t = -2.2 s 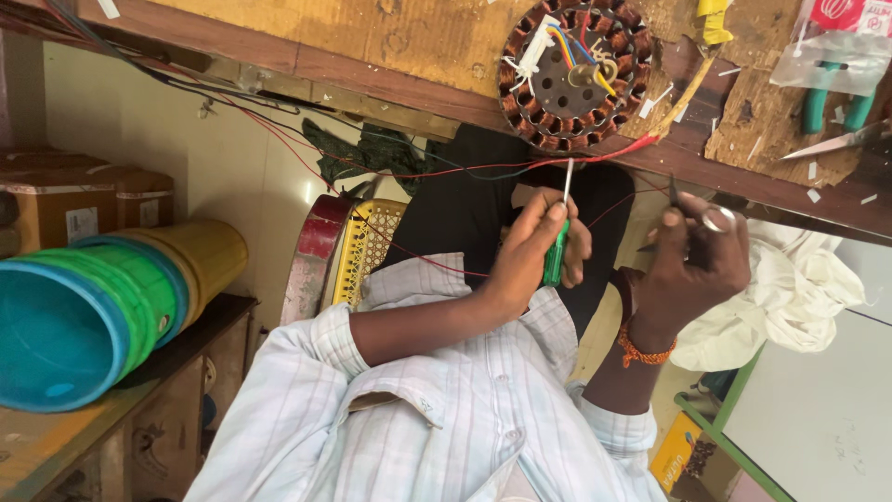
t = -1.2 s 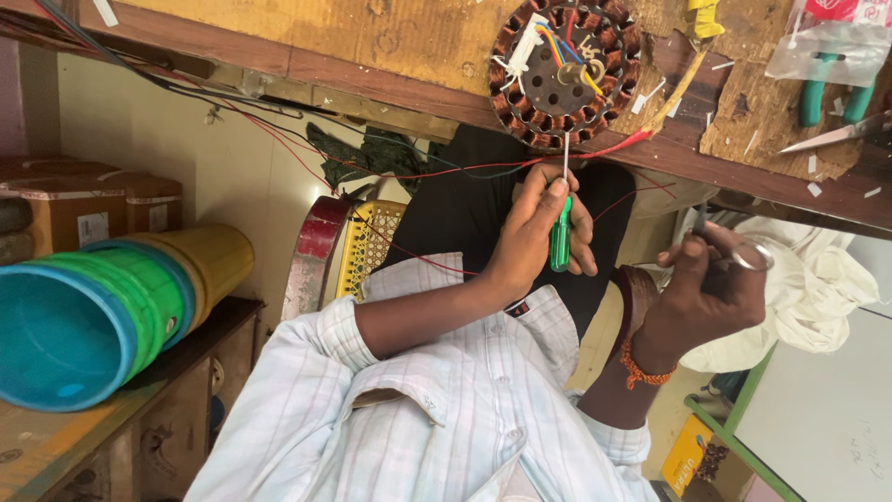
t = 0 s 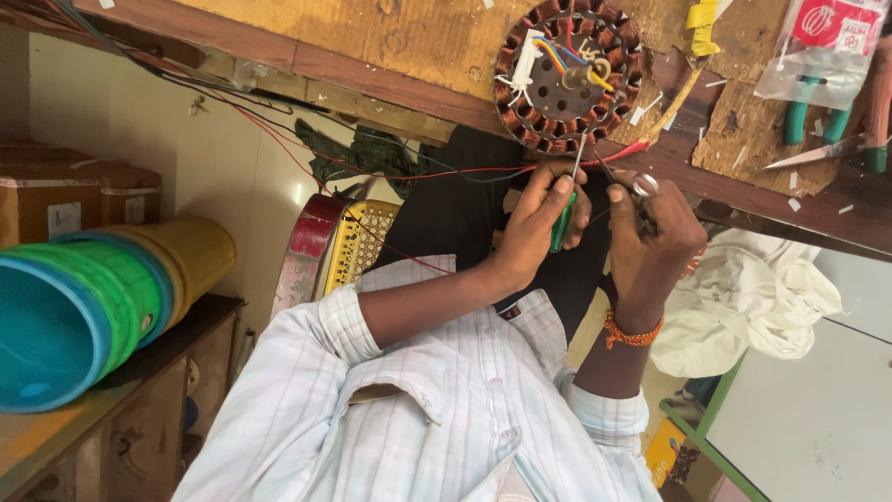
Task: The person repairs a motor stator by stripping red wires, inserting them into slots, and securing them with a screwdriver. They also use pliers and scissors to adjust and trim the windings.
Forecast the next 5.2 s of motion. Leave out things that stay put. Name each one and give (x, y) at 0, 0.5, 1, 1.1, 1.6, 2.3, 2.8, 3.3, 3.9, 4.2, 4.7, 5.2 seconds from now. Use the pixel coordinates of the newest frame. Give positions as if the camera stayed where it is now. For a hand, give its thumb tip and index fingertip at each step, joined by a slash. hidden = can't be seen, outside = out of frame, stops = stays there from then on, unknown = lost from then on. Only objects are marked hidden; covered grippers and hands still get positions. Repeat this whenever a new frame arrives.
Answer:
green-handled screwdriver: (567, 204) (571, 201) (570, 199) (569, 198) (567, 195) (568, 193) (569, 196) (563, 197) (444, 72) outside outside outside
metal scissors: (630, 190) (615, 177) (623, 172) (611, 171) (610, 170) (624, 172) (629, 170) (743, 158) hidden hidden hidden hidden
left hand: (563, 177)/(581, 183) (566, 177)/(583, 177) (566, 174)/(583, 176) (566, 174)/(584, 175) (563, 175)/(579, 175) (566, 173)/(580, 174) (567, 175)/(581, 175) (564, 182)/(577, 180) (443, 85)/(447, 66) outside (510, 229)/(515, 214) (568, 179)/(596, 163)
right hand: (614, 188)/(628, 173) (605, 174)/(616, 160) (610, 168)/(622, 158) (607, 168)/(619, 157) (608, 166)/(620, 164) (608, 167)/(621, 159) (613, 163)/(629, 160) (707, 142)/(713, 138) (775, 154)/(771, 150) (676, 255)/(679, 252) (594, 289)/(586, 281) (565, 297)/(571, 272)

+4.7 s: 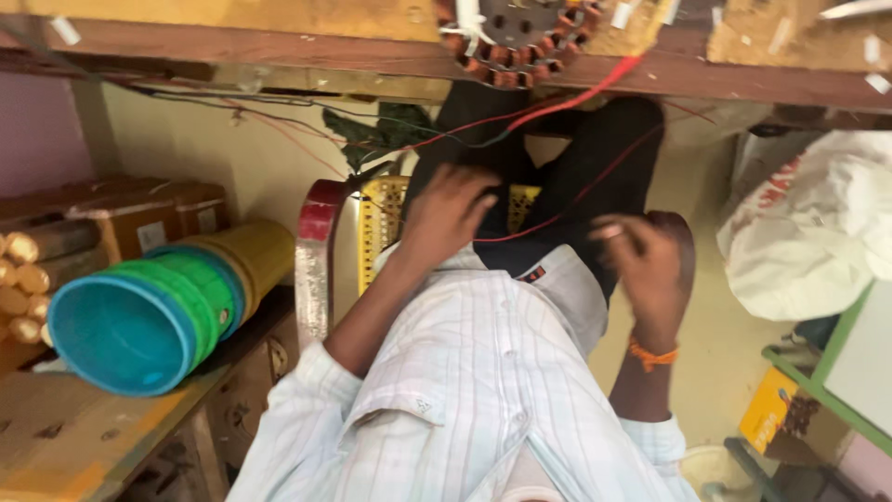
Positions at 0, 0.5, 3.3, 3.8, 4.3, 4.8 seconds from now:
green-handled screwdriver: outside (265, 14) stops
red test lead wire: hidden hidden (617, 297) (548, 322) (461, 258) (397, 278)
red test lead wire: (537, 229) (537, 229) (614, 341) (601, 355) (650, 278) (633, 294)
left hand: (491, 195)/(492, 179) (570, 132)/(594, 106) outside (564, 234)/(586, 203) (434, 187)/(464, 180) (373, 155)/(377, 136)
right hand: (613, 231)/(606, 226) (587, 249)/(591, 222) (790, 269)/(792, 274) (592, 262)/(597, 260) (737, 226)/(749, 219) (690, 227)/(700, 207)

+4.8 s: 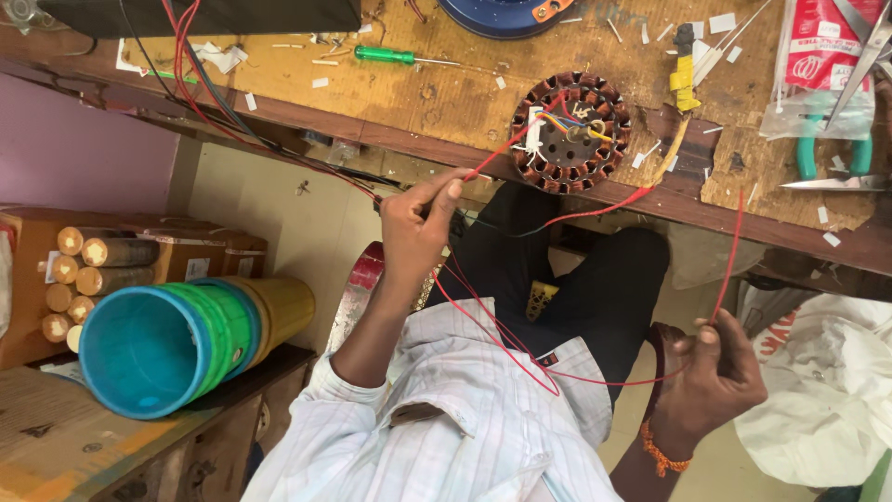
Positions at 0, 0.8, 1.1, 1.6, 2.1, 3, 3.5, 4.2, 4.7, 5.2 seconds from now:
red test lead wire: (443, 290) (452, 299) (451, 300) (452, 300) (454, 299) (454, 315) (462, 317) stops
red test lead wire: (638, 382) (612, 376) (607, 375) (605, 375) (599, 379) (609, 377) (610, 382) (601, 375) stops
left hand: (460, 181)/(467, 168) (465, 184)/(475, 179) (464, 184)/(475, 181) (464, 183)/(476, 182) (468, 184)/(480, 183) (456, 209)/(470, 204) (474, 215)/(487, 211) (477, 221)/(489, 219) stops
right hand: (707, 329)/(720, 313) (643, 311)/(650, 298) (629, 309)/(638, 298) (622, 307)/(630, 298) (620, 307)/(627, 297) (643, 319)/(649, 310) (644, 321)/(651, 314) (626, 310)/(635, 301) (618, 303)/(626, 297) (617, 305)/(624, 296)

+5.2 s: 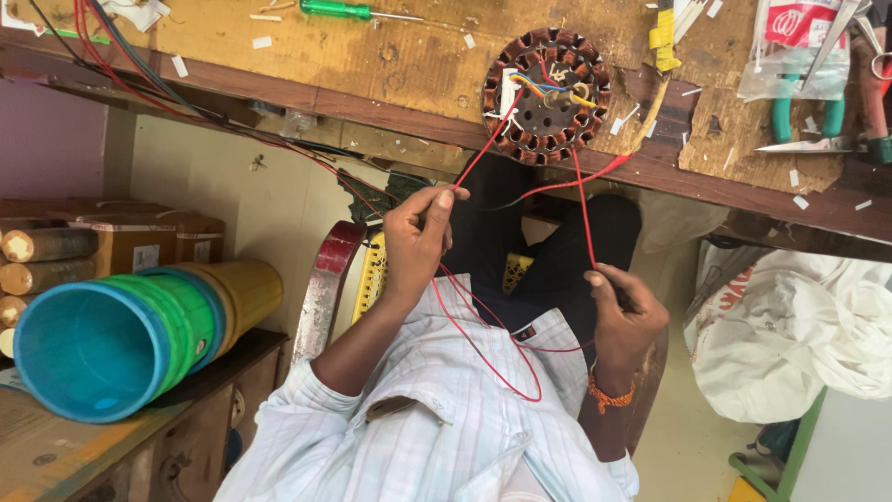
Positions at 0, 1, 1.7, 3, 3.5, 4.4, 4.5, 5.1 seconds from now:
motor stator with copper windings: (545, 96) (545, 96) (545, 96) (545, 96) (545, 96) (557, 77) stops
red test lead wire: (442, 301) (457, 306) (462, 306) (606, 320) (600, 442) (620, 439) (620, 439) (624, 445)
red test lead wire: (580, 347) (591, 338) (592, 336) (567, 345) (613, 340) (620, 340) (620, 340) (628, 348)
left hand: (447, 193)/(464, 195) (458, 208)/(473, 203) (470, 211)/(482, 205) (625, 292)/(627, 275) (584, 196)/(579, 179) (552, 151)/(549, 133) (554, 147)/(553, 133) (570, 140)/(566, 130)
right hand: (597, 275)/(603, 265) (616, 263)/(624, 254) (616, 263)/(623, 254) (636, 304)/(625, 281) (761, 351)/(753, 346) (800, 358)/(787, 358) stops

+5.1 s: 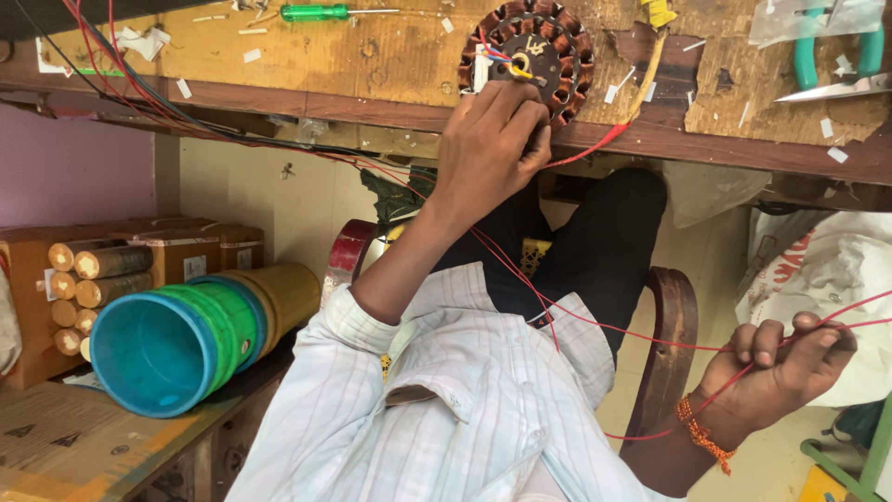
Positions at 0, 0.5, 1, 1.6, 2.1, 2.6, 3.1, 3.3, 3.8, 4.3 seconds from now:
motor stator with copper windings: (527, 66) (523, 66) (522, 66) (519, 69) (516, 68) (521, 60) (518, 69) (513, 69) (506, 66) (506, 66)
red test lead wire: (641, 438) (658, 444) (659, 435) (650, 439) (639, 429) (651, 426) (649, 477) (627, 489) (605, 424) (652, 422)
red test lead wire: (641, 336) (656, 341) (656, 339) (649, 342) (635, 335) (639, 332) (627, 373) (613, 383) (554, 388) (591, 387)
left hand: (544, 127)/(536, 116) (529, 124)/(524, 110) (536, 131)/(529, 119) (528, 126)/(525, 106) (528, 122)/(521, 106) (534, 129)/(526, 114) (528, 132)/(522, 120) (521, 130)/(514, 118) (485, 104)/(475, 92) outside
right hand: (832, 338)/(815, 342) (830, 334)/(812, 337) (806, 322)/(793, 323) (804, 324)/(789, 325) (785, 311)/(777, 312) (760, 290)/(758, 288) (761, 292)/(762, 292) (763, 291)/(764, 290) (761, 279)/(756, 280) (752, 284)/(758, 282)

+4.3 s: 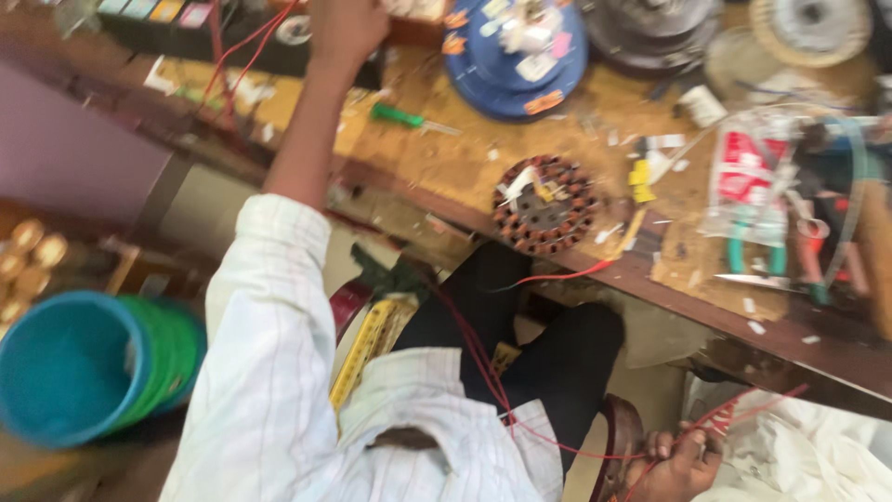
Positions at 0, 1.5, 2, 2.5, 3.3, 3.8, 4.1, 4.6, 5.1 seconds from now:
motor stator with copper windings: (545, 204) (565, 217) (556, 218) (556, 218) (553, 210) (565, 236) (565, 251) (571, 233) (572, 269)
red test lead wire: (634, 484) (588, 432) (584, 407) (527, 340) stops
red test lead wire: (585, 453) (588, 412) (586, 376) (543, 314) stops
left hand: (377, 0)/(369, 4) (536, 254)/(545, 238) (528, 239)/(540, 219) (508, 234)/(519, 222) (557, 217)/(548, 189) (572, 223)/(565, 205) (572, 186)/(576, 208) (577, 174)/(586, 198) (536, 297)/(552, 250)
right hand: (699, 433)/(704, 433) outside outside/(721, 501) (650, 490)/(657, 476) (665, 469)/(669, 454) (685, 466)/(685, 455) (648, 393)/(655, 375) (577, 255)/(608, 219) (591, 278)/(600, 261)

